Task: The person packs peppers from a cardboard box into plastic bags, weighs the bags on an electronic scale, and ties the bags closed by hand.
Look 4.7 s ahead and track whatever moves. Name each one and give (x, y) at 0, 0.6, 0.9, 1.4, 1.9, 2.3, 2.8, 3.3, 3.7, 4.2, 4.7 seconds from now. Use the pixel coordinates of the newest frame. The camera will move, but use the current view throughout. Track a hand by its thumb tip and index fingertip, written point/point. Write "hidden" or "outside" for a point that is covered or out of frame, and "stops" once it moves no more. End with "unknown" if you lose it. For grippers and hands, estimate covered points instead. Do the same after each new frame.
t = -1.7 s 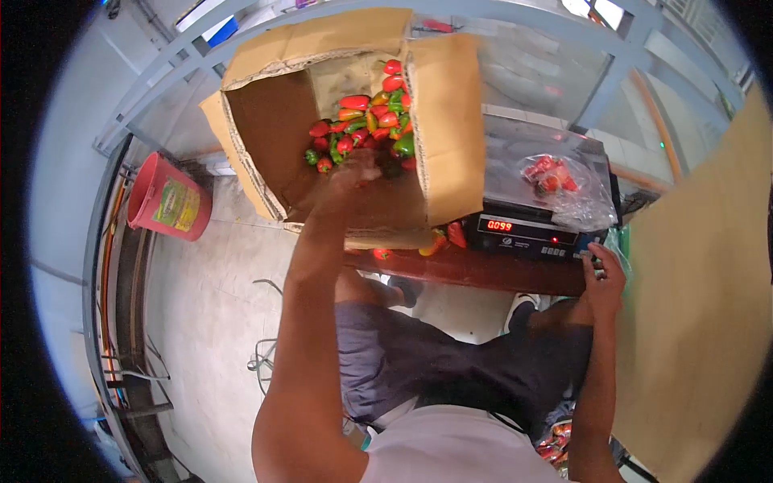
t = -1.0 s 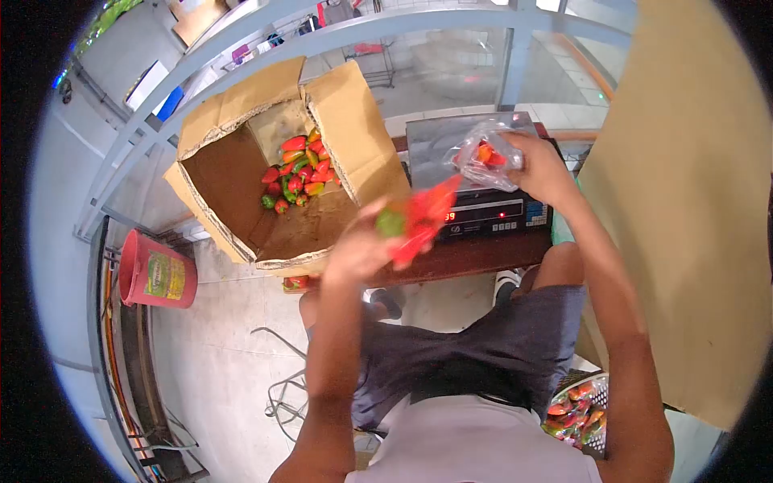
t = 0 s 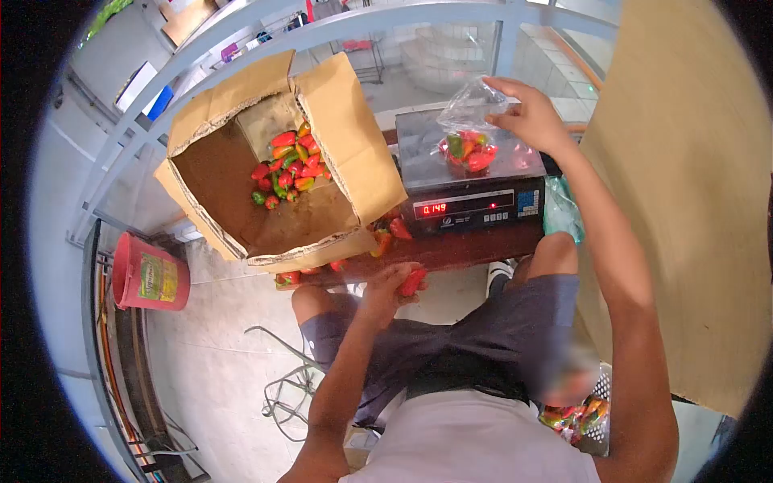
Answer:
clear plastic bag of peppers: (469, 139) (462, 164) (462, 164) (462, 157) (476, 154) (478, 104) (479, 123) stops
red pepper: (412, 283) (418, 274) (426, 271) (431, 246) (439, 202) (384, 193) (401, 266) (411, 251) (415, 248) (414, 245) (437, 133)
small green pepper: hidden hidden (464, 239) (468, 221) (472, 193) (463, 103) hidden hidden hidden hidden hidden
left hand: (407, 270)/(416, 265) (411, 273)/(413, 267) (424, 275)/(423, 265) (456, 249)/(458, 229) (470, 204)/(456, 184) (414, 190)/(397, 172) (415, 268)/(398, 255) (417, 259)/(404, 244) (415, 257)/(403, 245) (410, 253)/(400, 243) (441, 145)/(432, 128)
right hand: (494, 117)/(487, 79) (536, 230)/(537, 217) (476, 255)/(483, 234) (468, 181)/(475, 179) (513, 170)/(501, 139) (502, 61)/(493, 23) (516, 115)/(516, 78) (539, 234)/(539, 223) (537, 233)/(538, 222) (536, 231)/(537, 221) (532, 231)/(535, 209)

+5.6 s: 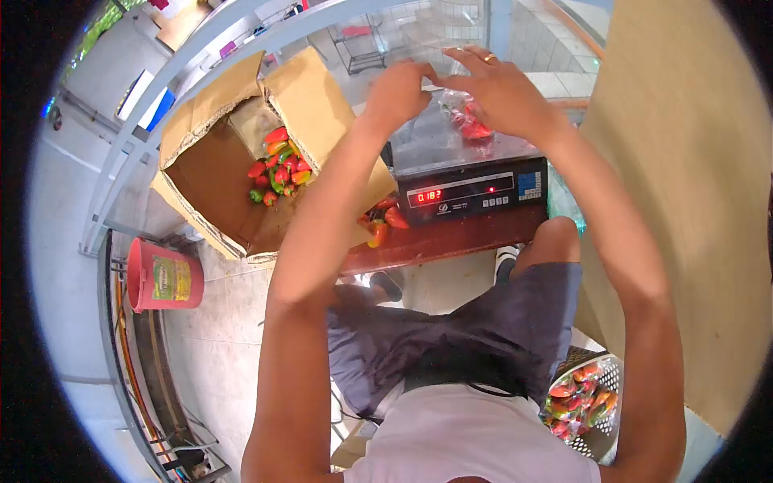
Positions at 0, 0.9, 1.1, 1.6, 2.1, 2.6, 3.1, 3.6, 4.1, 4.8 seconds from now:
clear plastic bag of peppers: (469, 118) (474, 109) (463, 138) (468, 372) (493, 386) (540, 388) (472, 371) (424, 258) (430, 287) (446, 288)
left hand: (427, 96)/(431, 78) (473, 79)/(461, 66) (499, 57)/(475, 55) (388, 243)/(371, 255) (440, 393)/(428, 378) (474, 387)/(491, 357) (397, 335)/(397, 322) (437, 371)/(441, 360) (423, 322)/(428, 327) (451, 307)/(437, 297)
right hand: (473, 95)/(447, 82) (471, 62)/(463, 47) (517, 97)/(526, 28) (452, 374)/(447, 383) (474, 401)/(466, 384) (538, 431)/(533, 395) (456, 360)/(471, 347) (456, 308)/(467, 300) (446, 321)/(432, 311) (460, 300)/(457, 291)

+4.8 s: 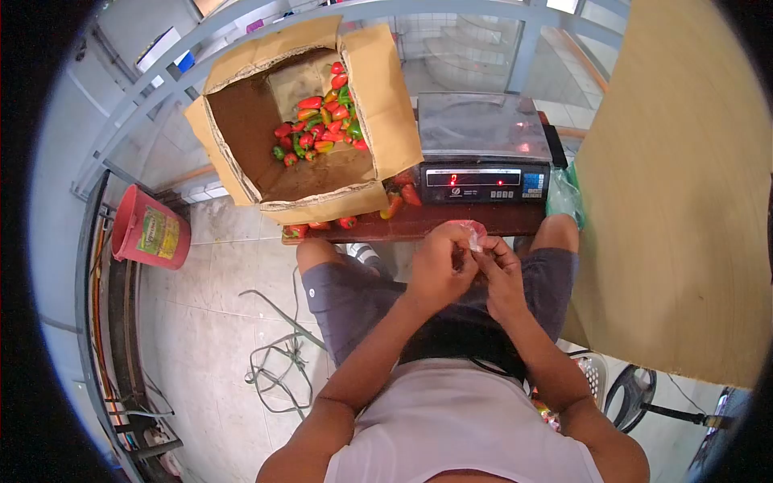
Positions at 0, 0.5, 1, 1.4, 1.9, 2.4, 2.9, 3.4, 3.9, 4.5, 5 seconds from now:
clear plastic bag of peppers: (467, 237) (468, 259) (578, 380) (572, 399) hidden hidden hidden hidden hidden hidden hidden
clear plastic bag: hidden hidden hidden hidden (561, 204) (571, 198) (541, 262) (468, 258) (457, 264) (458, 251) (461, 266)
left hand: (471, 252)/(463, 237) (455, 253)/(439, 225) (439, 259)/(443, 242) (429, 258)/(428, 248) (439, 263)/(437, 254) (473, 247)/(470, 236) (517, 251)/(511, 222) (408, 246)/(415, 257) (390, 237)/(402, 251) (461, 294)/(459, 285) (437, 278)/(440, 275)
right hand: (477, 252)/(474, 244) (485, 284)/(486, 275) (593, 374)/(569, 361) (573, 355)/(578, 351) (558, 216)/(560, 216) (579, 204)/(581, 207) (519, 218)/(519, 217) (527, 252)/(518, 248) (524, 248)/(519, 254) (503, 243)/(497, 235) (467, 254)/(480, 257)

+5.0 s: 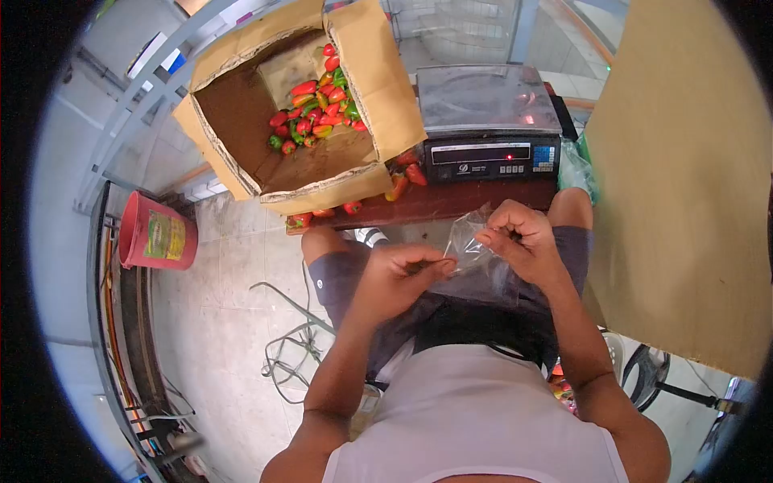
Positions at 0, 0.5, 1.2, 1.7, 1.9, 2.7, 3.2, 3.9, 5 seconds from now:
clear plastic bag: (473, 251) (480, 266) (475, 217) (467, 210) (465, 203) (466, 198) (473, 177) (475, 164) (467, 172)
left hand: (448, 265)/(452, 261) (455, 270)/(453, 277) (453, 250)/(449, 249) (442, 225)/(437, 226) (438, 205)/(431, 209) (446, 218)/(453, 213) (363, 165)/(369, 148) (367, 120)/(358, 93) (341, 127)/(330, 123)
right hand: (480, 238)/(494, 240) (483, 246)/(495, 244) (494, 214)/(508, 206) (498, 203)/(493, 207) (483, 214)/(486, 207) (502, 196)/(492, 174) (508, 189)/(500, 169) (503, 172)/(497, 148) (491, 188)/(484, 159)

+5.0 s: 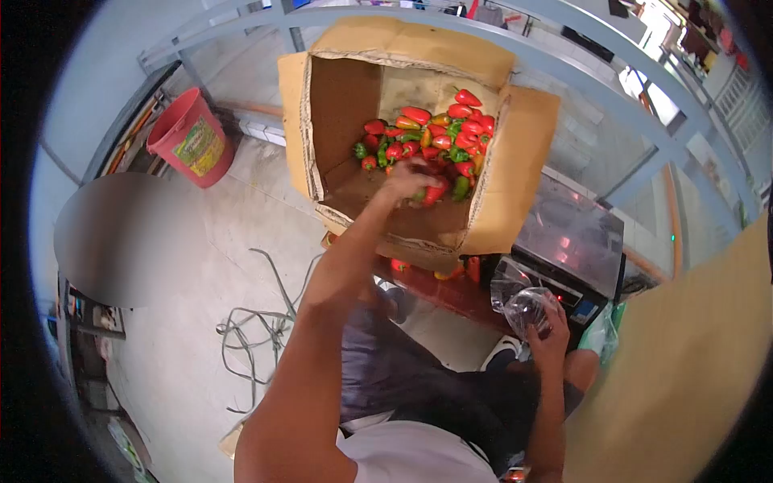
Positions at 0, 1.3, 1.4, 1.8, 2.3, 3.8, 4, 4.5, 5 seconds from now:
clear plastic bag: (524, 302) (520, 308) (532, 319) (524, 320) (510, 316) (517, 320) (513, 312) (529, 305) (603, 239)
handful of red and green peppers: (429, 190) (530, 326) (521, 328) (527, 325) (512, 324) (523, 326) (524, 326) hidden hidden
handful of red and green peppers: hidden hidden hidden hidden (451, 180) (413, 197) (477, 261) (523, 309) (590, 257)
left hand: (435, 184)/(425, 170) (516, 335)/(538, 324) (506, 332)/(528, 321) (511, 320)/(537, 310) (451, 181)/(445, 171) (409, 192)/(421, 179) (456, 248)/(489, 234) (519, 305)/(530, 286) (448, 291)/(455, 278)
right hand: (535, 327)/(545, 300) (519, 335)/(531, 307) (521, 338)/(536, 308) (520, 338)/(540, 304) (517, 330)/(536, 295) (521, 338)/(543, 299) (509, 333)/(536, 291) (522, 328)/(548, 287) (609, 247)/(638, 209)

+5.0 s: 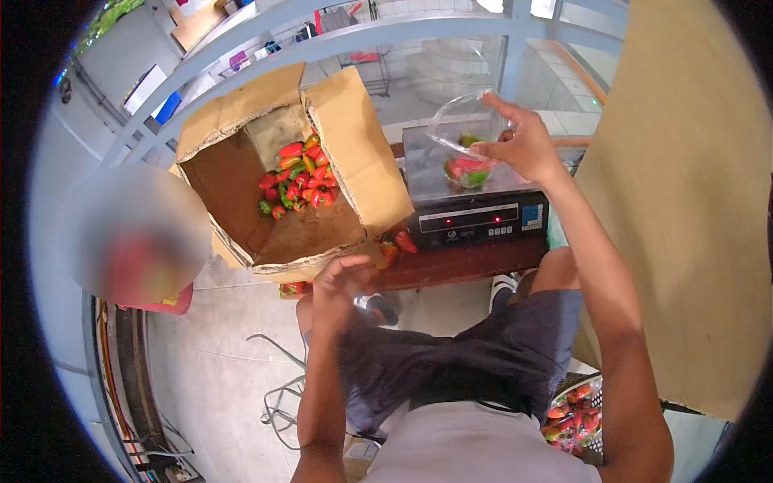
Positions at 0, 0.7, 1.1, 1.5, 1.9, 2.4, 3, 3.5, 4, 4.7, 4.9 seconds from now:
clear plastic bag: (466, 147) (467, 139) (466, 140) (466, 145) (457, 159) stops
handful of red and green peppers: (467, 170) (467, 149) (468, 150) (466, 152) (462, 174) (461, 173) hidden hidden hidden hidden hidden
red pepper: hidden hidden hidden hidden hidden hidden (380, 182) (444, 300) (338, 266) (320, 206) (320, 206)
long green pepper: hidden hidden hidden hidden hidden hidden (415, 174) (452, 301) (350, 249) hidden hidden
left hand: (364, 275)/(364, 261) (375, 287)/(376, 277) (375, 288)/(374, 275) (440, 107)/(445, 97) (456, 164)/(457, 149) (448, 157)/(439, 151) (399, 199)/(384, 166) (447, 313)/(437, 294) (358, 267)/(337, 239) (439, 133)/(430, 127) (456, 147)/(448, 144)
right hand: (476, 151)/(488, 99) (476, 121)/(473, 98) (470, 90)/(473, 82) (465, 114)/(450, 87) (463, 136)/(447, 103) (459, 179)/(473, 129) (487, 191)/(502, 142) (550, 252)/(553, 239) stops

